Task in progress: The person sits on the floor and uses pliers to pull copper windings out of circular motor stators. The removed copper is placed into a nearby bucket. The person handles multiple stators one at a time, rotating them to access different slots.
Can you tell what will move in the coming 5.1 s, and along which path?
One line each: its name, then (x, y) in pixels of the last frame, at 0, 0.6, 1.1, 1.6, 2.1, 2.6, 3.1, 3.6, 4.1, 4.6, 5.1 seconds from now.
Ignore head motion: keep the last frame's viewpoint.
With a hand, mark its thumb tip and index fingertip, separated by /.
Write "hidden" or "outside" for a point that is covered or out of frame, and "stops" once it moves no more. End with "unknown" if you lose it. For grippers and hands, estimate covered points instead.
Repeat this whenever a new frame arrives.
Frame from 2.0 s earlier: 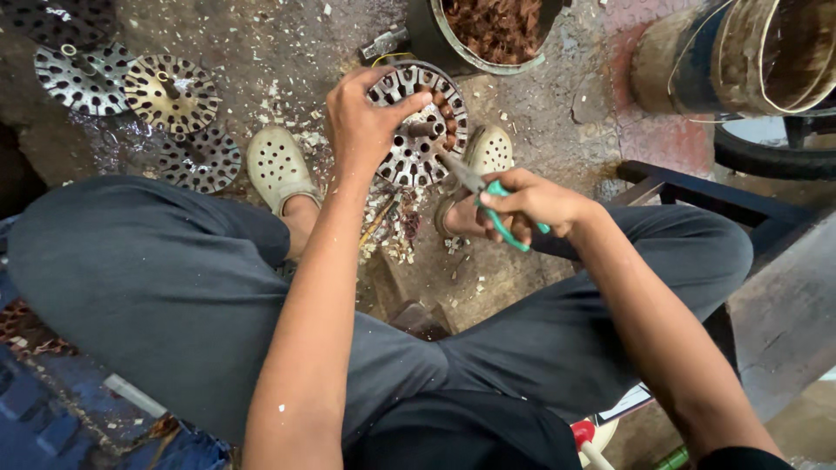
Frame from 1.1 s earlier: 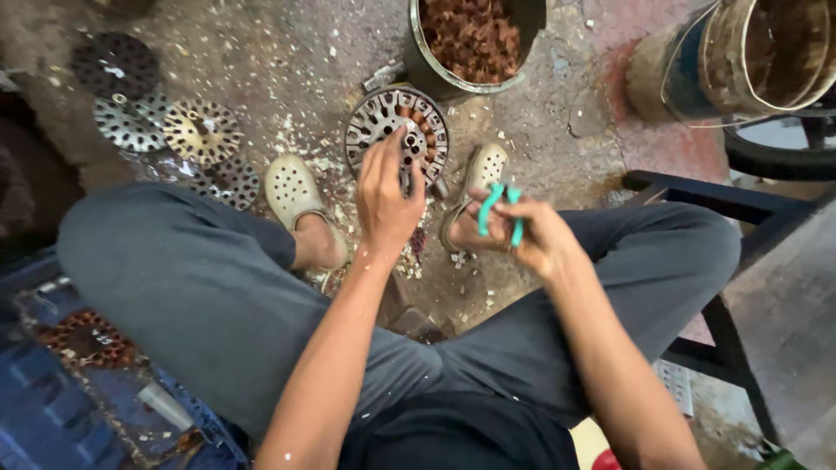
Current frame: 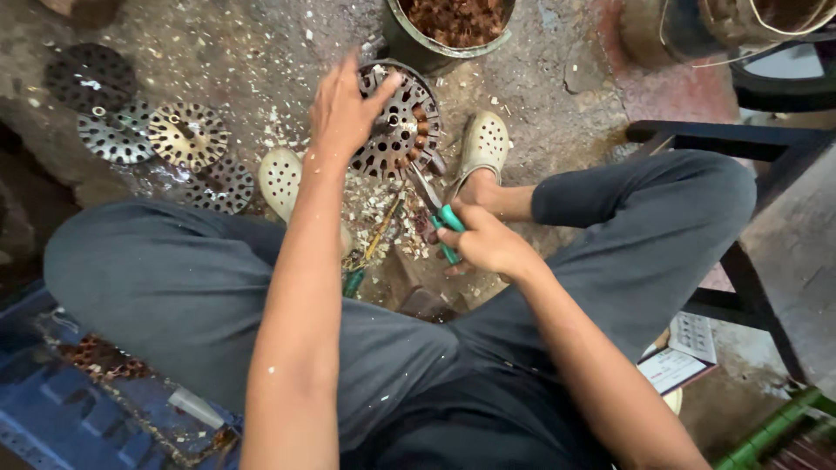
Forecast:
teal-handled long-nose pliers: (440, 211) (435, 208) (432, 202) (426, 211) (422, 199) (444, 184) (441, 194) (430, 193) (425, 188) (416, 202) (411, 201)
round slotted motor stator with copper windings: (391, 125) (393, 133) (390, 122) (387, 135) (385, 135) (388, 119) (387, 117) (391, 110) (385, 112) (386, 108) (388, 94)
left hand: (398, 78)/(352, 47) (403, 88)/(366, 60) (397, 86)/(350, 45) (397, 91)/(351, 52) (392, 84)/(347, 67) (382, 82)/(323, 78) (383, 81)/(330, 76) (371, 66)/(336, 65) (411, 194)/(432, 199) (422, 195)/(428, 203) (430, 208)/(424, 211)
right hand: (441, 235)/(437, 226) (433, 224)/(439, 210) (426, 206)/(421, 218) (421, 213)/(431, 230) (432, 226)/(455, 175) (458, 214)/(464, 190) (448, 240)/(461, 225) (428, 239)/(439, 212) (435, 208)/(445, 164) (334, 110)/(357, 121) (355, 95)/(361, 102)

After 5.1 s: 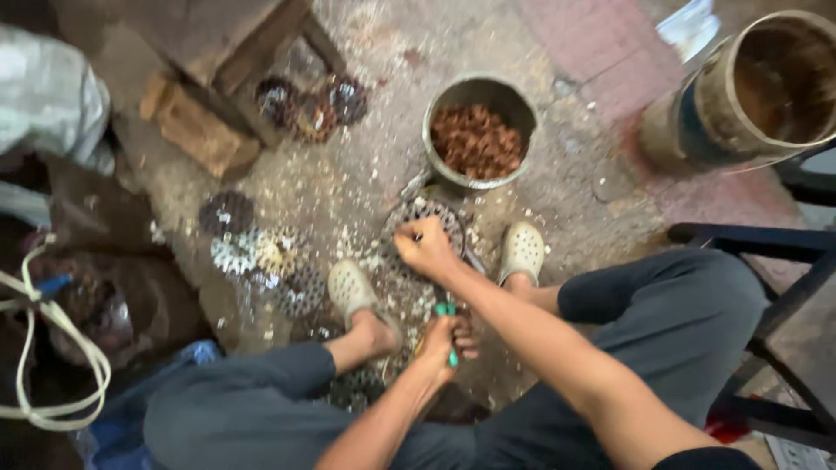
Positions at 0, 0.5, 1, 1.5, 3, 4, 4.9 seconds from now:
teal-handled long-nose pliers: (447, 320) (449, 315) (437, 312) (406, 318) (411, 294) (473, 346) (431, 379)
round slotted motor stator with copper windings: (425, 236) (419, 242) (406, 253) hidden (418, 233) stops
left hand: (463, 327)/(458, 329) (464, 316)/(472, 323) (448, 315)/(458, 322) (418, 328)/(407, 332) (398, 336)/(393, 305) (455, 373)/(470, 343) (440, 405)/(435, 377)

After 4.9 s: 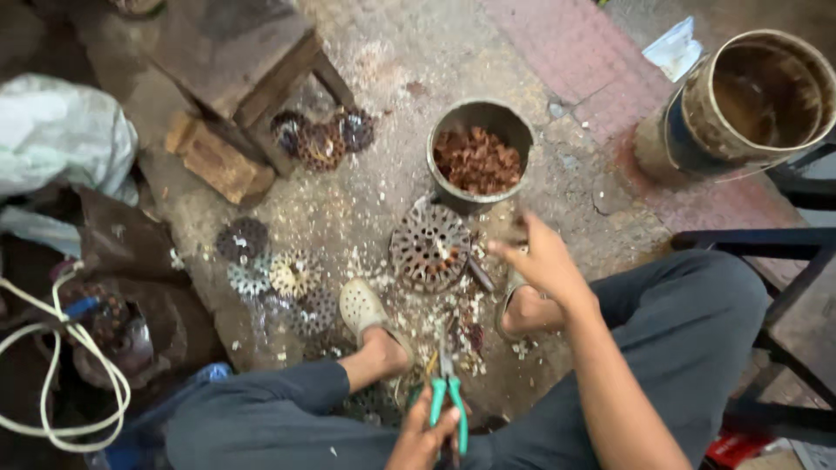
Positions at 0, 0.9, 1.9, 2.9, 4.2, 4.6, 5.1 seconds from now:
teal-handled long-nose pliers: (447, 383) (478, 316) (478, 306) (477, 314) (478, 309) (529, 319) (523, 206)
round slotted motor stator with copper windings: (430, 245) (444, 235) (442, 246) (445, 251) (450, 244) (440, 251) (441, 254)
left hand: (457, 408)/(451, 380) (445, 234)/(445, 212) (431, 207)/(409, 192) (430, 216)/(412, 212) (430, 216)/(404, 221) stops
right hand: (492, 246)/(521, 208) (487, 351)/(471, 332) (476, 320)/(485, 320) (469, 309)/(481, 330) (490, 353)/(468, 330) (527, 346)/(515, 333) (531, 225)/(540, 195)

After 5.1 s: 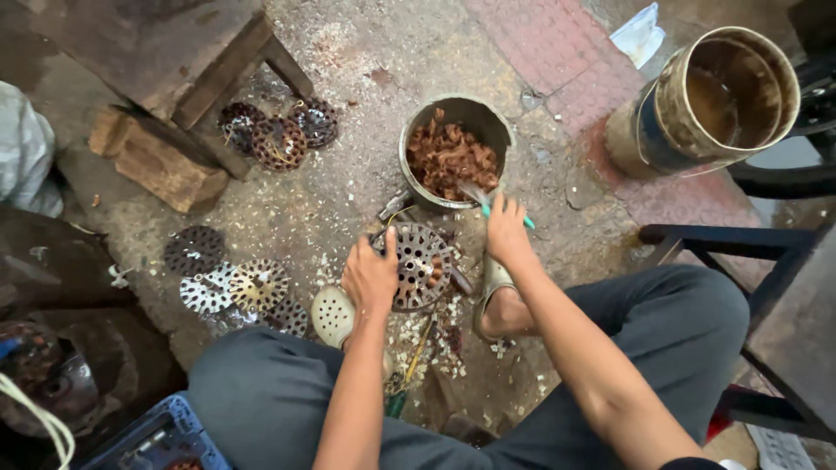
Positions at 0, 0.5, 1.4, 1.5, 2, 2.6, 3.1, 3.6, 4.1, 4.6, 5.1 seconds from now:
teal-handled long-nose pliers: (489, 206) (490, 299) (471, 299) (470, 297) (464, 312) (464, 297) (469, 300) (480, 285) (473, 304) (475, 321) (467, 322)
left hand: (392, 228)/(369, 237) (392, 227)/(369, 234) (393, 224)/(370, 228) (393, 224)/(369, 227) (390, 224)/(368, 228) (392, 225)/(367, 228) (396, 223)/(371, 227) (398, 222)/(367, 222) (401, 222)/(370, 224) (412, 228)/(381, 236) (410, 227)/(379, 227)
right hand: (498, 224)/(504, 194) (502, 326)/(487, 298) (475, 320)/(472, 312) (468, 315)/(475, 315) (465, 298)/(456, 328) (465, 319)/(467, 292) (465, 298)/(475, 318) (484, 306)/(486, 287) (488, 299)/(465, 325) (481, 348)/(469, 350) (462, 356)/(464, 351)

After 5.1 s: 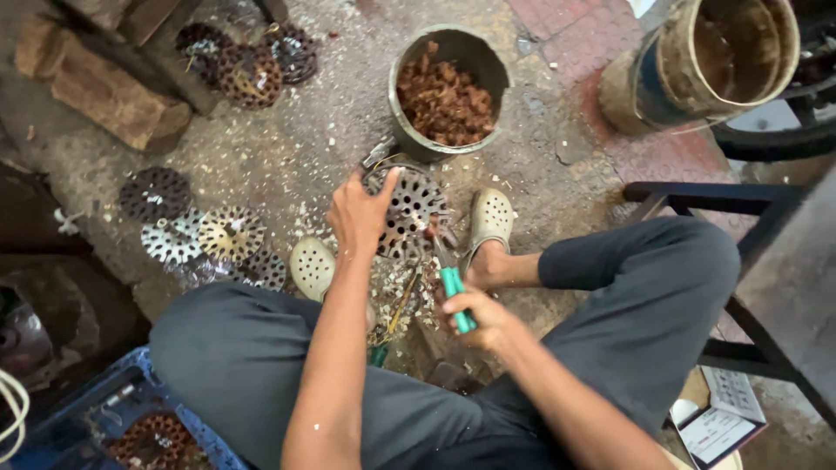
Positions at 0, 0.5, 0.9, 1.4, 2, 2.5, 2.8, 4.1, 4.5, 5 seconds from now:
teal-handled long-nose pliers: (449, 275) (491, 311) (475, 161) (482, 217) (466, 225) (442, 223) (460, 212) (526, 138) (471, 261) (463, 254)
left hand: (397, 174)/(362, 173) (392, 173)/(359, 172) (387, 174)/(355, 176) (390, 174)/(360, 174) (391, 176)/(359, 180) (392, 184)/(363, 183) (390, 180)/(362, 181) (395, 195)/(391, 163) (411, 199)/(408, 182) (409, 204)/(402, 183)
right hand: (443, 308)/(445, 304) (504, 344)/(489, 339) (486, 193)/(478, 178) (485, 237)/(480, 224) (472, 237)/(472, 230) (449, 230)/(442, 215) (464, 222)/(460, 205) (505, 154)/(499, 139) (468, 279)/(449, 267) (477, 274)/(470, 226)

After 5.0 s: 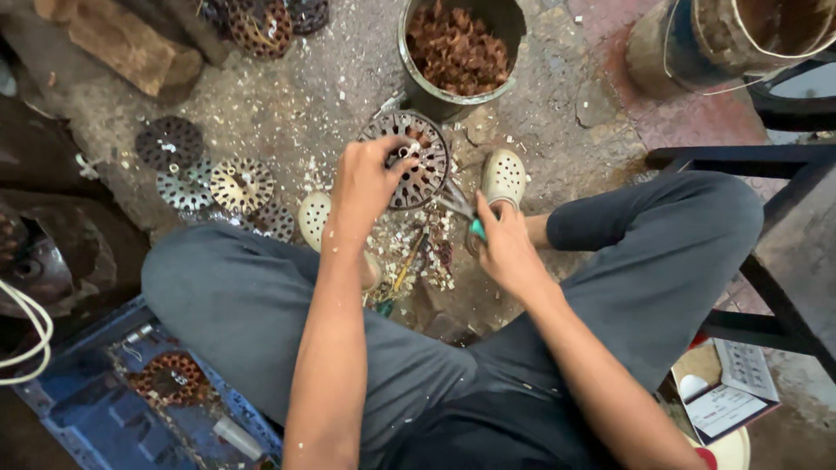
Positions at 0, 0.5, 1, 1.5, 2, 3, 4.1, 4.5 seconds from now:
teal-handled long-nose pliers: (472, 221) (473, 193) (454, 228) (517, 87) (494, 200) (548, 192) (435, 227) (436, 217)
left hand: (413, 161)/(407, 138) (403, 205)/(359, 126) (424, 216)/(368, 117) (425, 212)/(369, 113) (415, 174)/(383, 128) (416, 165)/(417, 143) (379, 171)/(362, 145) (380, 170)/(362, 144)
right hand: (485, 243)/(480, 191) (487, 216)/(466, 172) (446, 243)/(447, 221) (507, 123)/(520, 90) (487, 210)/(485, 195) (536, 195)/(529, 180) (452, 251)/(425, 230) (454, 236)/(424, 222)

